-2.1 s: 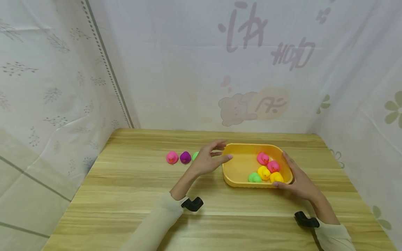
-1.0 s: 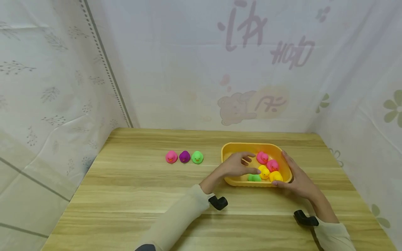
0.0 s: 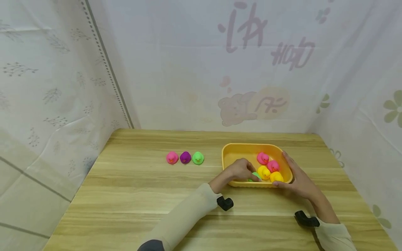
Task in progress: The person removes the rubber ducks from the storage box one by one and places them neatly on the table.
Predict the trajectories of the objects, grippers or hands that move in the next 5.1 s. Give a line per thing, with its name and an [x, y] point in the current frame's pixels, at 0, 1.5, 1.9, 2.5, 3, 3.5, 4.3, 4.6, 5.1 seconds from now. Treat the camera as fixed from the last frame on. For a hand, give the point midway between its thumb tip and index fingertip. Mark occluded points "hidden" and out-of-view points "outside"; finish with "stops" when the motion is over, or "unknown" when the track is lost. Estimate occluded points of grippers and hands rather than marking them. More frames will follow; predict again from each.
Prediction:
green rubber duck: [254, 177] [251, 167] [245, 164] [230, 160] [217, 155] [202, 152] [180, 149] [173, 149] [164, 151]
left hand: [254, 178] [251, 169] [244, 165] [228, 160] [214, 155] [198, 151] [175, 147] [168, 146] [158, 147]

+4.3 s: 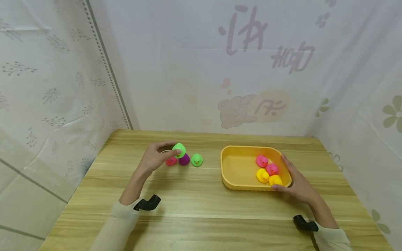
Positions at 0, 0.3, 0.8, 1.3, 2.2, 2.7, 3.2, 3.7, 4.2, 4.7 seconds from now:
green rubber duck: [179, 151] [172, 150] [163, 152] [157, 157] stops
left hand: [174, 149] [167, 148] [157, 148] [151, 152] [152, 156] [151, 154] [151, 149] [162, 143] [178, 141] [195, 142]

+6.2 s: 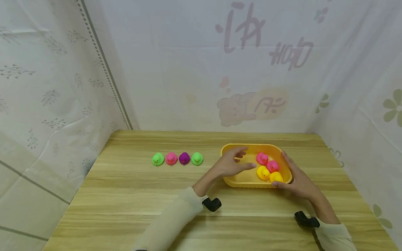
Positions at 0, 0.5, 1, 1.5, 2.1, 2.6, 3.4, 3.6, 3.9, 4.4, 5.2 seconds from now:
yellow rubber duck: [263, 173] [263, 173] [263, 173] [264, 173] [262, 172] [260, 168] [252, 164] [248, 163] [243, 162] [226, 159] [207, 166]
left hand: [248, 158] [257, 164] [261, 172] [262, 173] [261, 173] [259, 171] [251, 166] [247, 165] [241, 163] [224, 159] [205, 165]

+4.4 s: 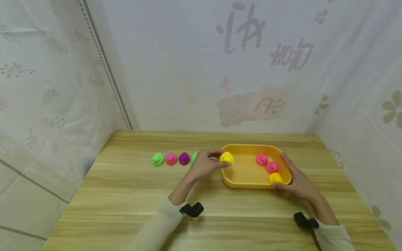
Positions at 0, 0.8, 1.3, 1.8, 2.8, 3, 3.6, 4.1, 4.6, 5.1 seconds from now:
yellow rubber duck: [227, 159] [207, 166] [199, 172] [197, 175] stops
left hand: [224, 159] [205, 165] [196, 172] [193, 175] [192, 170] [193, 167] [203, 158] [213, 153] [224, 151] [234, 152]

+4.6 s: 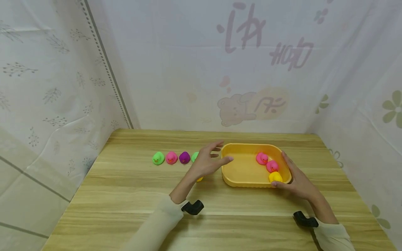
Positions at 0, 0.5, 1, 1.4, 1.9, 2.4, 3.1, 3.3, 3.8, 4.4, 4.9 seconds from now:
left hand: [224, 150] [234, 151] [241, 152] [247, 154] [252, 156] [257, 159] [261, 159] [260, 158] [260, 160] [259, 160] [256, 160]

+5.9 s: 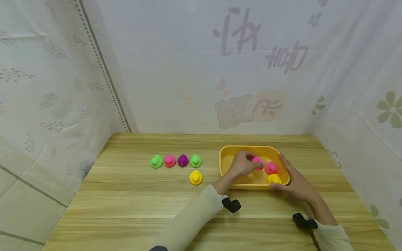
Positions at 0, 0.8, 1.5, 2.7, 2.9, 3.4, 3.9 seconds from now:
pink rubber duck: [258, 163] [256, 165] [248, 166] [233, 165] [231, 165] [225, 163] [215, 162]
left hand: [256, 163] [254, 165] [247, 166] [232, 165] [229, 164] [222, 163] [212, 161]

